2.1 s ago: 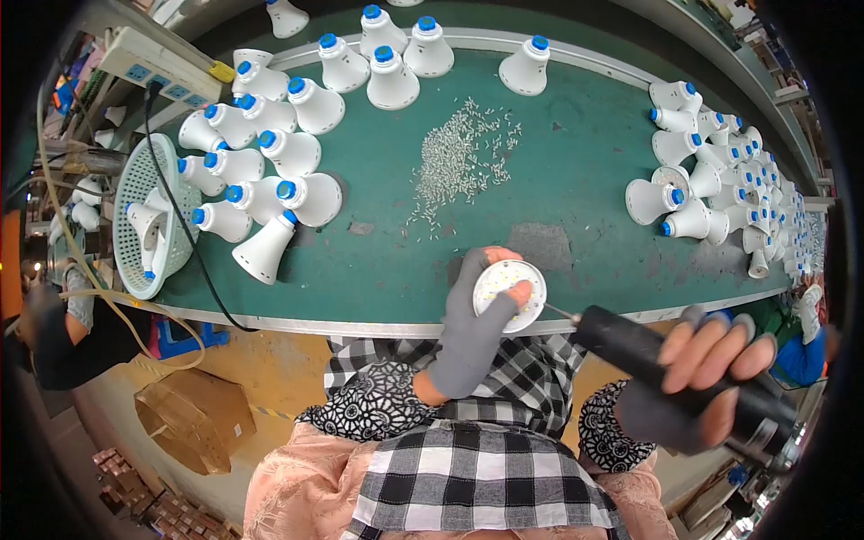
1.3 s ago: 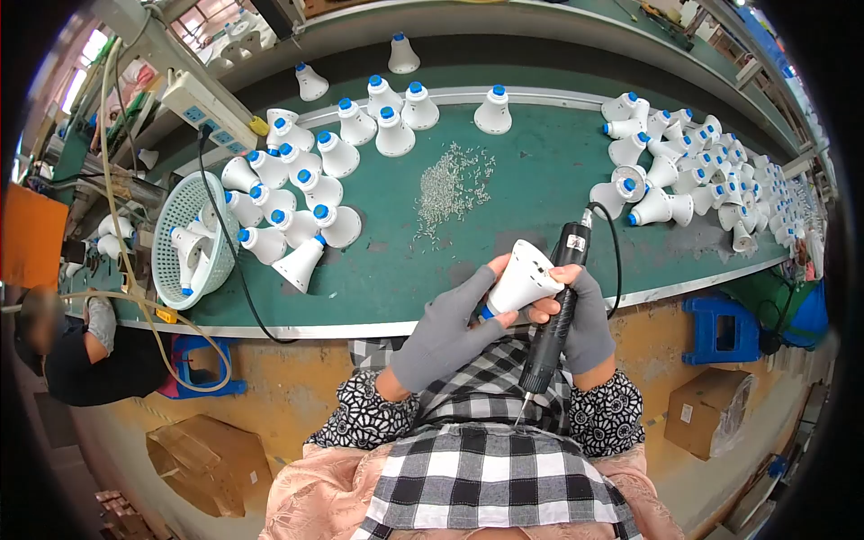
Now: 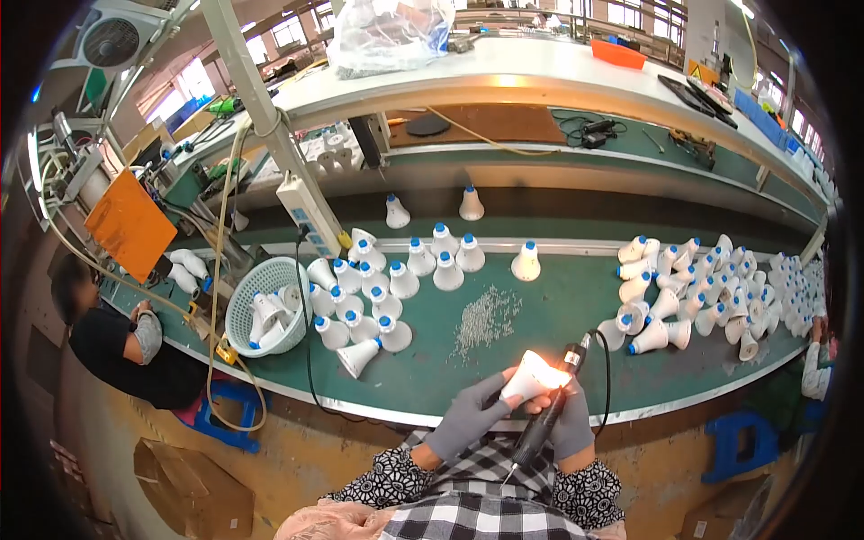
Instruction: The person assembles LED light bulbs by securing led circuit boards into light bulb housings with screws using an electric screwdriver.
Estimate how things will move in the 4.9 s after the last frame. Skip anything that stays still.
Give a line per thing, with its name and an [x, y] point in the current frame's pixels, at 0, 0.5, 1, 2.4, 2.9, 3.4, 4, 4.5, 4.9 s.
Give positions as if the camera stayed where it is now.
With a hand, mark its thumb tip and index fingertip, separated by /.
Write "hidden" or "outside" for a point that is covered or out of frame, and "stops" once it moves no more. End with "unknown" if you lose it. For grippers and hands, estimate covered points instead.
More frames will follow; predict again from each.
black electric screwdriver: [548, 409] [554, 393] [543, 389] [568, 378] [567, 376] [567, 376] [541, 393] [536, 392] [589, 352]
white LED bulb housing with blue base: [529, 379] [535, 367] [526, 370] [592, 264] stops
white LED bulb housing with blue base: [470, 205] [470, 205] [470, 205] [470, 205] [485, 212] [529, 228] [508, 390] [505, 391] [470, 380]
left hand: [519, 399]/[519, 368] [524, 381]/[525, 355] [516, 380]/[514, 353] [578, 221]/[572, 194] [488, 209]/[486, 198] [540, 234]/[534, 222] [513, 406]/[509, 361] [514, 403]/[512, 367] [482, 371]/[493, 368]
right hand: [556, 369]/[542, 367] [567, 354]/[546, 348] [555, 353]/[528, 346] [571, 367]/[554, 360] [567, 371]/[552, 363] [569, 365]/[552, 355] [531, 384]/[527, 367] [522, 386]/[522, 370] [602, 333]/[603, 325]

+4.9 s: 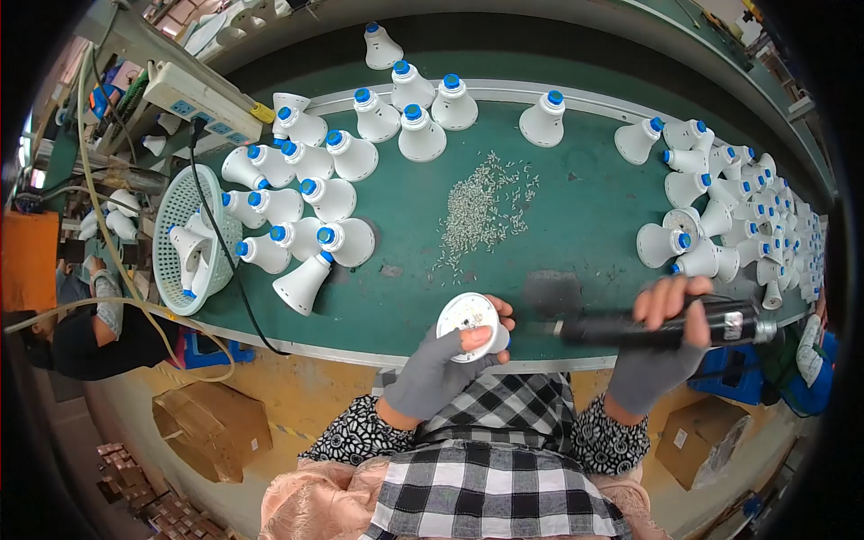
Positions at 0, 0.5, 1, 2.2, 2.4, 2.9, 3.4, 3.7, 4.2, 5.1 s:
black electric screwdriver: [661, 328] [622, 215] [611, 207] [647, 287] [648, 290] [666, 300] [655, 386] [643, 382] [641, 378] [670, 356]
white LED bulb housing with blue base: [467, 327] [484, 326] [484, 322] [491, 333] [493, 334] [494, 341] [501, 325] [507, 329] [510, 331] [485, 315]
left hand: [489, 333]/[503, 313] [505, 328]/[504, 302] [504, 321]/[502, 292] [497, 342]/[511, 291] [498, 342]/[513, 294] [501, 353]/[516, 306] [520, 332]/[510, 300] [522, 335]/[512, 305] [526, 339]/[516, 308] [504, 317]/[496, 286]
right hand: [688, 307]/[688, 288] [655, 193]/[651, 191] [645, 181]/[637, 180] [711, 261]/[699, 253] [712, 263]/[701, 256] [733, 287]/[725, 261] [707, 405]/[718, 373] [683, 398]/[700, 365] [676, 389]/[698, 354] [697, 339]/[707, 301]

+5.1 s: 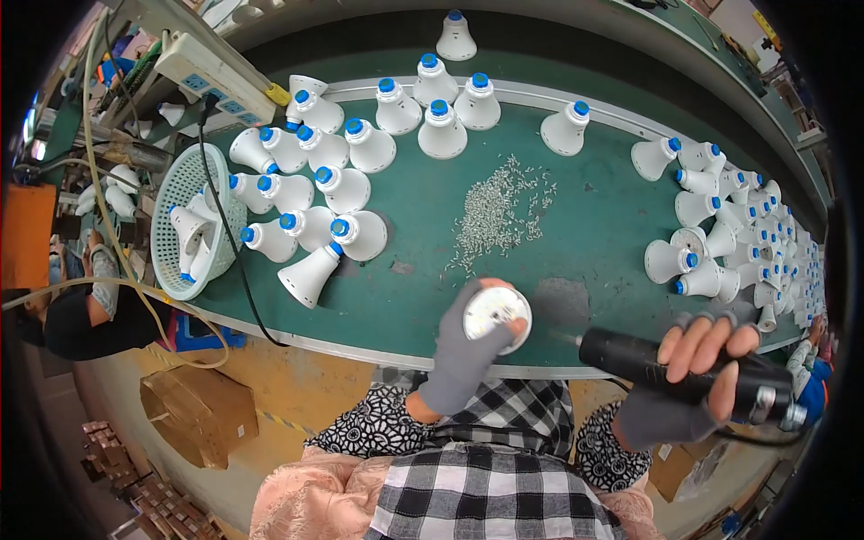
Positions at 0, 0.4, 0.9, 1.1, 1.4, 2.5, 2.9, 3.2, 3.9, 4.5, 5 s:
black electric screwdriver: [682, 373] [575, 324] [640, 240] [632, 233] [632, 233] [679, 317] [681, 314] [682, 313] [681, 387] [662, 385] [664, 389]
white LED bulb housing with blue base: [495, 319] [518, 329] [499, 323] [498, 323] [496, 322] [510, 341] [512, 341] [515, 344] [523, 326] [531, 330] [532, 331]
left hand: [519, 323]/[511, 292] [533, 351]/[527, 298] [525, 332]/[516, 302] [523, 333]/[515, 302] [522, 332]/[517, 300] [521, 357]/[541, 296] [520, 355]/[545, 298] [519, 353]/[549, 301] [543, 331]/[532, 301] [547, 336]/[537, 309] [548, 337]/[537, 309]
right hand: [708, 359]/[718, 323] [546, 330]/[544, 294] [662, 218]/[674, 206] [649, 207]/[661, 199] [654, 207]/[663, 199] [742, 317]/[740, 286] [740, 310]/[738, 280] [740, 308]/[739, 277] [736, 400]/[743, 373] [696, 408]/[714, 380] [690, 400]/[710, 377]

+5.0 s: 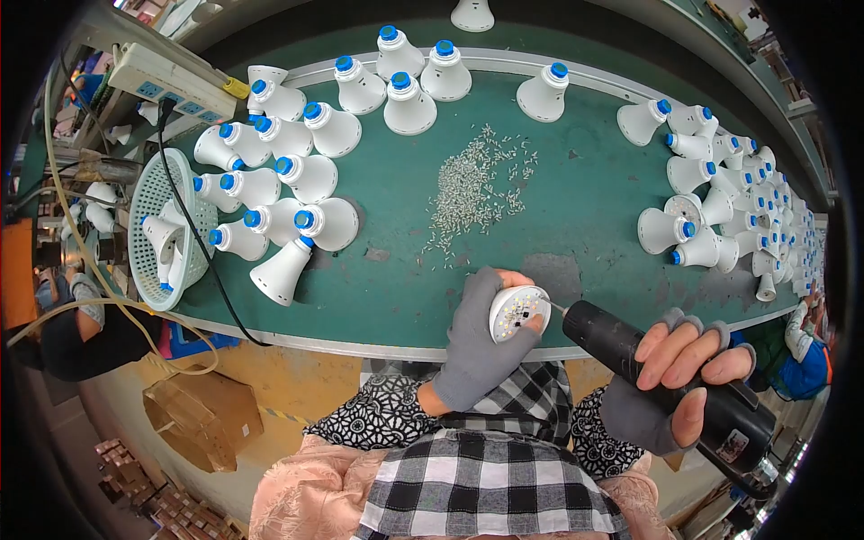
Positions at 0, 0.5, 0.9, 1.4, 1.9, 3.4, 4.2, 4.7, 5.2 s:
black electric screwdriver: [667, 385] [681, 370] [567, 319] [678, 259] [629, 206] [670, 282] [684, 297] [658, 372] [654, 374]
white LED bulb housing with blue base: [518, 315] [508, 308] [504, 297] [534, 321] [487, 312] [500, 317] [481, 302] [501, 312] [507, 315]
left hand: [536, 320]/[523, 290] [527, 312]/[515, 279] [515, 318]/[509, 279] [552, 338]/[550, 293] [516, 328]/[505, 290] [504, 320]/[523, 274] [501, 313]/[499, 266] [525, 323]/[512, 287] [526, 326]/[513, 291]
right hand: [696, 399]/[717, 370] [711, 381]/[733, 347] [534, 321]/[536, 277] [714, 241]/[716, 227] [656, 177]/[656, 170] [728, 263]/[724, 249] [745, 292]/[744, 265] [704, 382]/[724, 351] [691, 386]/[716, 356]

